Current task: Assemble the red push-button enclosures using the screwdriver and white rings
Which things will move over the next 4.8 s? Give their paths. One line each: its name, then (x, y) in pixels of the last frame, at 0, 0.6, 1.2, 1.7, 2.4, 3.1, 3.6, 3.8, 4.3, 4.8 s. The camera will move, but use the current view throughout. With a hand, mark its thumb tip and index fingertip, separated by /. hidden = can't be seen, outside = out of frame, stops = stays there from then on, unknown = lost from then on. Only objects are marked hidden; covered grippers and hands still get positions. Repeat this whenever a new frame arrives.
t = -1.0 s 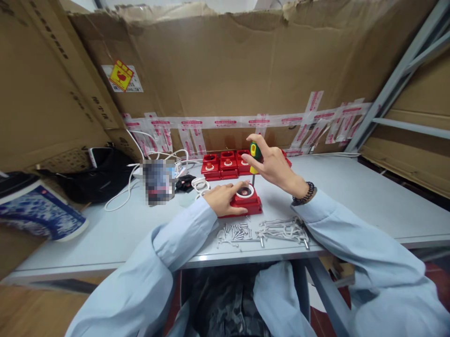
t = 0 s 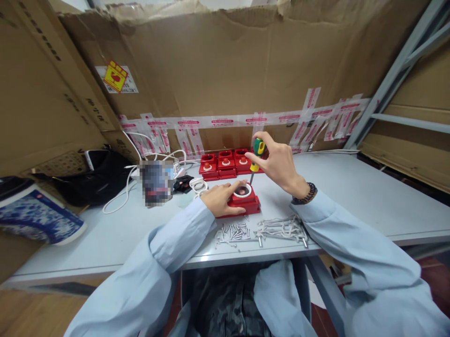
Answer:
right hand: (247, 154)/(251, 140) (249, 151)/(250, 139) (250, 151)/(246, 136) (249, 153)/(244, 139) (248, 158)/(247, 140) (250, 166)/(245, 141) (252, 161)/(250, 139) (249, 163)/(247, 142) (250, 168)/(244, 140) (247, 162)/(249, 134)

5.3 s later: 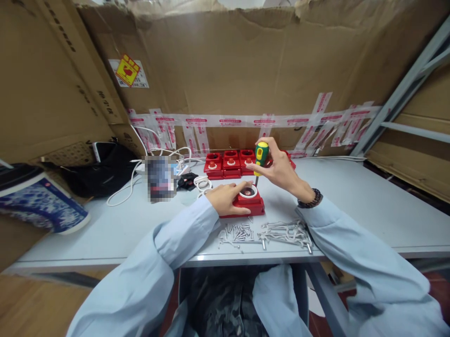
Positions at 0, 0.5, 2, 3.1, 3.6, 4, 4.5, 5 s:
green and yellow screwdriver: (259, 163) (260, 164) (256, 187) (280, 167) (276, 174) (277, 169) (269, 170) (266, 170)
right hand: (250, 166)/(256, 144) (251, 162)/(258, 147) (249, 184)/(253, 167) (274, 160)/(287, 146) (268, 171)/(275, 153) (270, 166)/(280, 148) (267, 164)/(265, 141) (268, 162)/(262, 142)

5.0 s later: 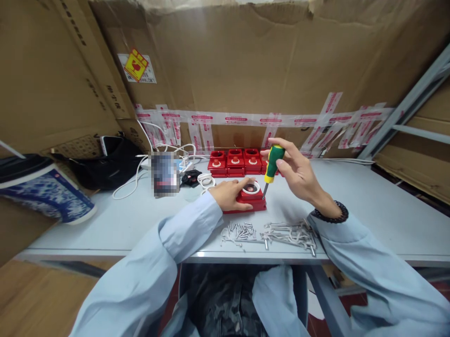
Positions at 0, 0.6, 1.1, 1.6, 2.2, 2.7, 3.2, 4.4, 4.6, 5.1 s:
right hand: (275, 162)/(269, 141) (268, 166)/(269, 146) (268, 167)/(267, 144) (267, 171)/(268, 142) (263, 175)/(268, 148) (270, 176)/(267, 145) (270, 170)/(270, 147) (271, 175)/(268, 143) (268, 174)/(270, 152) (275, 178)/(270, 152)

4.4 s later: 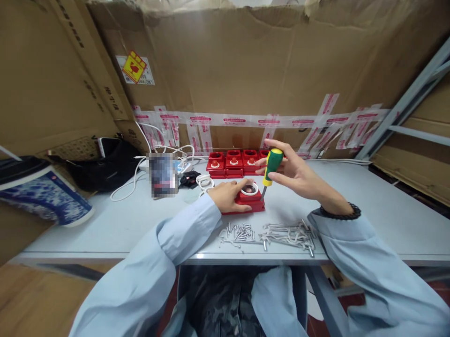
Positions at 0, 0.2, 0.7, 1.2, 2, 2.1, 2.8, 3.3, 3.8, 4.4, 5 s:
green and yellow screwdriver: (271, 172) (270, 173) (274, 172) (269, 172) (268, 163) (268, 163) (273, 170) (261, 188) (263, 186) (262, 186) (266, 180)
left hand: (251, 210)/(253, 181) (251, 209)/(252, 181) (251, 209)/(252, 180) (252, 210)/(253, 182) (228, 211)/(247, 184) (229, 208)/(245, 185) (238, 212)/(250, 175) (244, 213)/(250, 180) stops
right hand: (269, 176)/(266, 144) (266, 175)/(268, 153) (274, 179)/(269, 153) (259, 173)/(272, 154) (264, 164)/(270, 143) (264, 163)/(271, 142) (267, 166)/(279, 148) (254, 190)/(261, 170) (256, 186)/(264, 167) (256, 186)/(263, 167) (261, 179)/(271, 160)

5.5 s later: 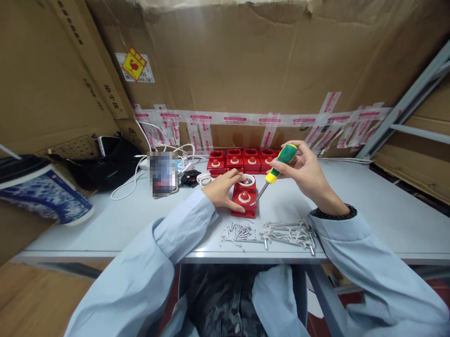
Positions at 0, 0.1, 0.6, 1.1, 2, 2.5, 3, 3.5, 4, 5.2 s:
green and yellow screwdriver: (276, 169) (278, 168) (278, 167) (274, 172) (274, 171) (273, 171) (264, 172) stops
left hand: (244, 212)/(249, 180) (244, 212)/(248, 180) (245, 212)/(249, 180) (245, 212)/(250, 180) (245, 212)/(250, 180) (244, 212)/(249, 180) (245, 213)/(250, 180) (245, 212)/(250, 180) (244, 212)/(250, 179) (267, 183)/(258, 178)
right hand: (272, 165)/(285, 149) (273, 164)/(286, 149) (273, 164)/(288, 148) (267, 170)/(280, 153) (269, 168)/(281, 152) (267, 168)/(280, 150) (263, 170)/(260, 144) (260, 173)/(258, 147) (259, 173)/(260, 151) (262, 170)/(261, 148)

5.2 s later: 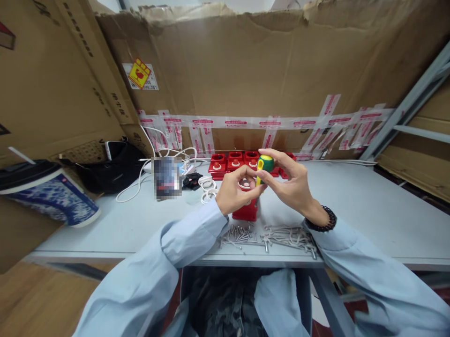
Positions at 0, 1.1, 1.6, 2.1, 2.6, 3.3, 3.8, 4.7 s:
left hand: (266, 186)/(257, 181) (264, 190)/(258, 186) (264, 191)/(260, 189) (263, 193)/(260, 191) (264, 190)/(258, 186) (264, 192)/(261, 189) (263, 189)/(257, 185) (262, 203)/(262, 181)

